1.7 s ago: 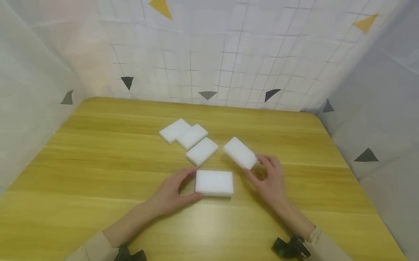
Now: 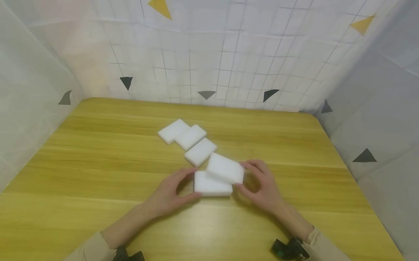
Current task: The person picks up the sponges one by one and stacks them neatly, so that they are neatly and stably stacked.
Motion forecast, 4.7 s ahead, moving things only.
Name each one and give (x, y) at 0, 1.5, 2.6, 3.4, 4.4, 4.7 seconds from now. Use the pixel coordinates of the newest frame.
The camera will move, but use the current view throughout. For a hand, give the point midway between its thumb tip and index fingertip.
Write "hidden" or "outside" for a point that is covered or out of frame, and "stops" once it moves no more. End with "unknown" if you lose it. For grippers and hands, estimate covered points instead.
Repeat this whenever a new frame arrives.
white rectangular sponge: (225, 168) (219, 175) (216, 177) (214, 181) stops
right hand: (242, 175) (238, 180) (233, 181) stops

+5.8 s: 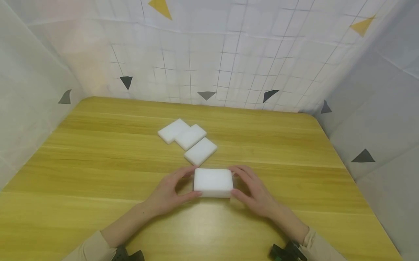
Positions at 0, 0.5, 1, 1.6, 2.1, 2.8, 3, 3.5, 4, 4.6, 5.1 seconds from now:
white rectangular sponge: (200, 152) (200, 152) (200, 152) (200, 152) (200, 152) (200, 152) (200, 152) (200, 152) (198, 151) (198, 152) (209, 154)
right hand: (234, 179) (244, 167) (251, 156) (249, 154) (239, 157) (222, 148) (220, 147) (216, 145) (214, 146) (213, 148) (224, 152)

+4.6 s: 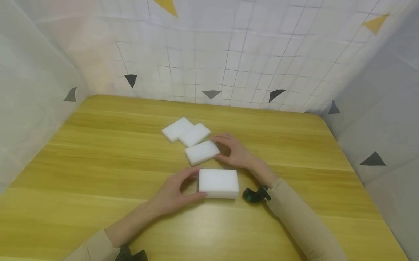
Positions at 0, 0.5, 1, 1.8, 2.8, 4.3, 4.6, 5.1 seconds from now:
white rectangular sponge: (202, 152) (213, 155) (234, 162) (240, 162) (240, 162) (242, 159) (235, 166) (226, 175)
right hand: (217, 148) (228, 152) (249, 163) (255, 169) (256, 169) (260, 165) (254, 171) (245, 178)

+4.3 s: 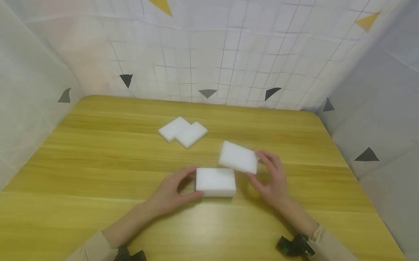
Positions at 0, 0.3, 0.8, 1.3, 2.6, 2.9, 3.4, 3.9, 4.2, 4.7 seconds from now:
white rectangular sponge: (238, 157) (232, 164) (223, 174) (219, 178) stops
left hand: (205, 182) (205, 182) (206, 182) (206, 182) (206, 183) (206, 182) (205, 182) (193, 167) (189, 161) (194, 155)
right hand: (257, 163) (250, 169) (242, 176) (239, 179) stops

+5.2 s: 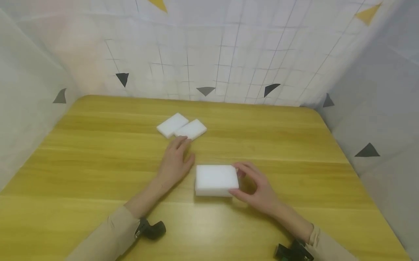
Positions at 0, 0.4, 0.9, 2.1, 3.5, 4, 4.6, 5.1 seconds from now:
white rectangular sponge: (191, 130) (194, 137) (197, 145) (200, 146) (202, 146) (202, 142) (198, 137) (200, 144)
left hand: (196, 147) (196, 150) (195, 152) (198, 150) (196, 147) (197, 144) (192, 140) (191, 146)

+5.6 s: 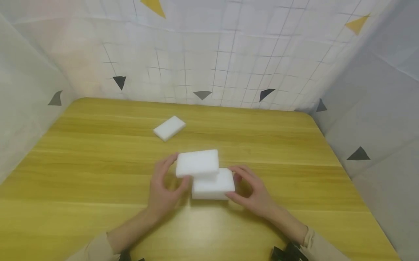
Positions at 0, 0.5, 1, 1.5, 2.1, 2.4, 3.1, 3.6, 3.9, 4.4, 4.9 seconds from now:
white rectangular sponge: (198, 163) (209, 174) (214, 177) stops
left hand: (189, 166) (198, 175) (203, 178) (204, 178) (205, 178) (205, 178) (202, 176) (180, 151) (166, 141) (161, 138) (164, 136)

